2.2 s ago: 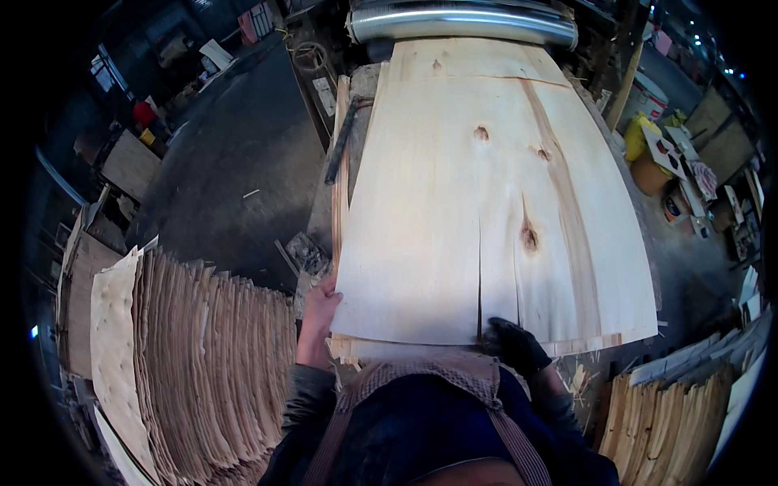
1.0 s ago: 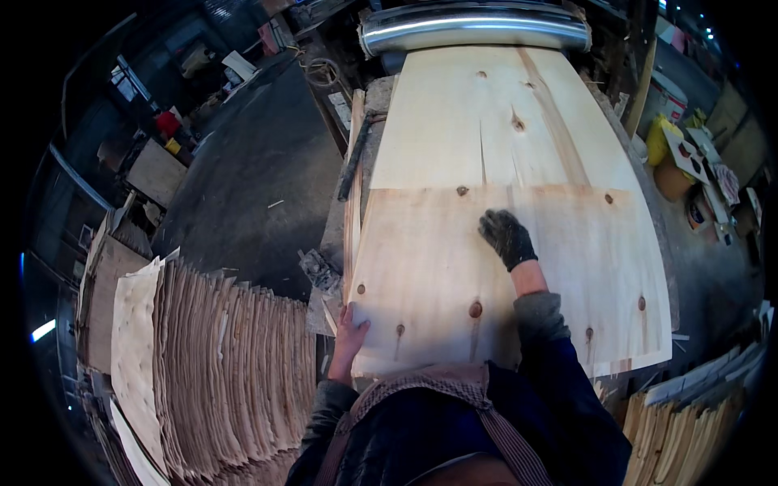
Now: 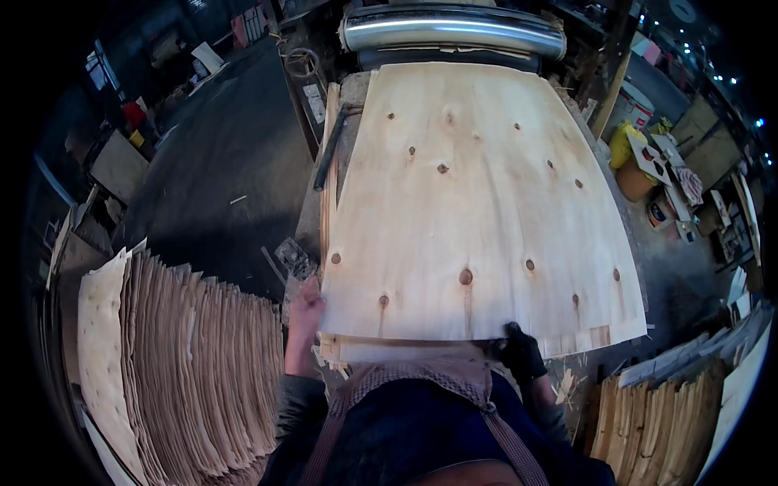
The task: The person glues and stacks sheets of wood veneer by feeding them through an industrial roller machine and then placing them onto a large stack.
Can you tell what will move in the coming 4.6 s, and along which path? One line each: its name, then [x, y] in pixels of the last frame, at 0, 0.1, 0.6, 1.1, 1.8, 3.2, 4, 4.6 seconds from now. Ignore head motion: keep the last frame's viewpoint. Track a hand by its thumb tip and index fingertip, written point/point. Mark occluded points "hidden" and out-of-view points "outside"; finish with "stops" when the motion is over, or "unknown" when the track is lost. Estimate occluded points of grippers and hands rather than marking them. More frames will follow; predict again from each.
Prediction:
veneer sheet with many small knots: [477, 185] [476, 172] [474, 114] [464, 77] hidden hidden hidden hidden
pale veneer sheet with three knots and streak: [419, 351] [419, 351] [419, 351] [487, 212] [462, 200] [485, 76] hidden hidden
pale veneer sheet with three knots and streak: hidden hidden hidden hidden hidden [484, 218] [482, 160] [480, 100]
left hand: [325, 302]/[316, 280] [336, 304]/[322, 285] [341, 316]/[321, 299] [330, 314]/[332, 286] [360, 318]/[352, 299] [352, 310]/[349, 278] [341, 284]/[328, 262] [342, 307]/[328, 291]
right hand: [511, 325]/[501, 328] [509, 300]/[502, 302] [495, 203]/[487, 203] [487, 331]/[470, 325] [499, 370]/[506, 359] [488, 328]/[472, 321] [510, 275]/[500, 275] [481, 244]/[472, 238]

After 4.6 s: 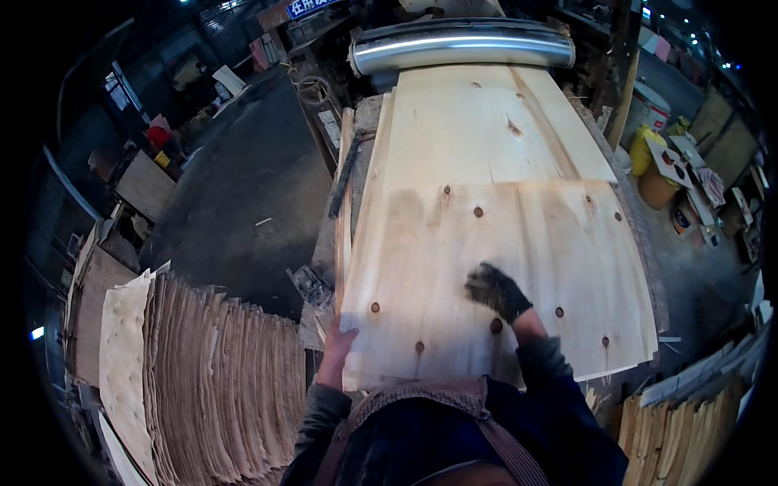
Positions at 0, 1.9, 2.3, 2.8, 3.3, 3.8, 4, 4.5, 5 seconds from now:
bundle of knotty veneer sheets: [126, 358] [126, 358] [126, 358] [126, 358] [125, 384] [122, 398] [124, 392] [130, 396] [170, 406]
left hand: [356, 332]/[342, 316] [393, 324]/[378, 303] [383, 323]/[366, 306] [248, 424]/[223, 419] [167, 434]/[147, 427] [148, 431]/[135, 421] [147, 432]/[134, 420] [167, 438]/[150, 421] outside
right hand: [491, 271]/[483, 264] [528, 382]/[529, 376] [506, 335]/[497, 320] unknown

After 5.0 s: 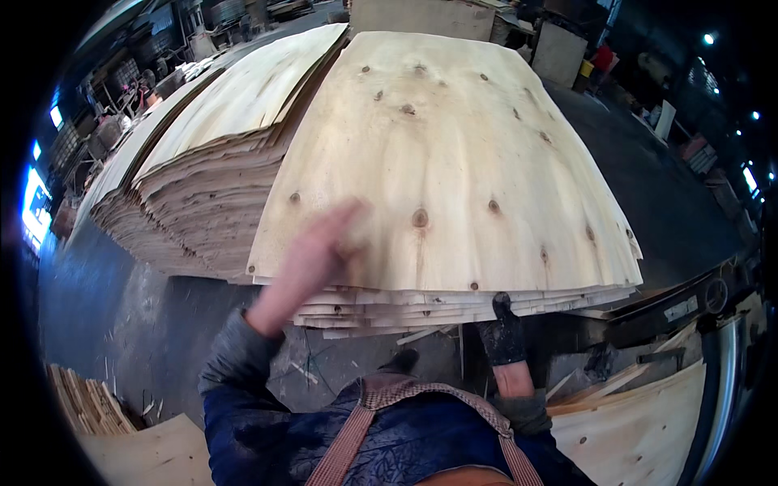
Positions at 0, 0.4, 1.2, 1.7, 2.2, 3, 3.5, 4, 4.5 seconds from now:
bundle of knotty veneer sheets: [440, 152] [451, 177] [445, 161] [441, 161] [436, 166] [430, 146] [398, 103] [542, 123] [676, 396]
left hand: [348, 246]/[350, 207] [302, 240]/[298, 250] [323, 272]/[317, 265] [314, 191]/[324, 200] [311, 207]/[314, 210] [269, 143]/[267, 138] [157, 126]/[167, 104] [300, 39]/[326, 29] [610, 172]/[621, 171]
right hand: [495, 298]/[496, 287] [596, 323]/[579, 304] [567, 313]/[554, 315] [568, 320]/[555, 322] [575, 320]/[560, 321] [543, 327]/[529, 314] [510, 356]/[509, 333] [494, 465]/[511, 442] outside

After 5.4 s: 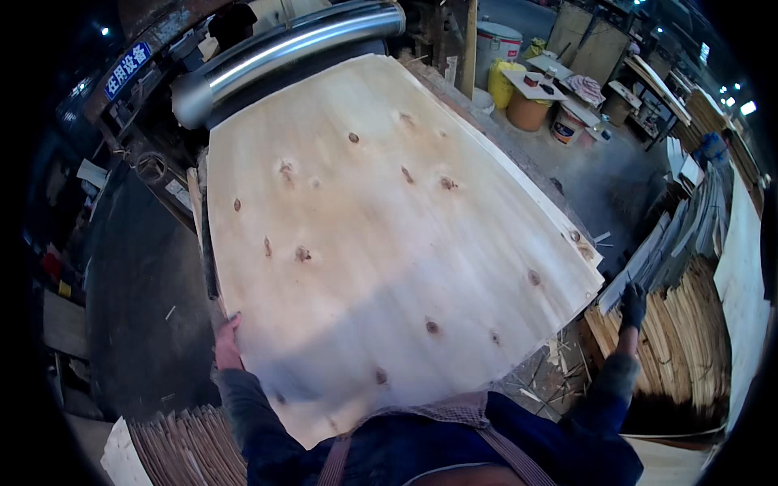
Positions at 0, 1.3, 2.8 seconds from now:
bundle of knotty veneer sheets: [371, 231] [351, 223] [351, 223]
long narrow wood strip: hidden [458, 107] [374, 42]
left hand: [236, 316]/[240, 315] [496, 162]/[475, 138] [365, 287]/[348, 274]
right hand: [623, 288]/[622, 288] [551, 303]/[543, 295] [427, 147]/[421, 146]

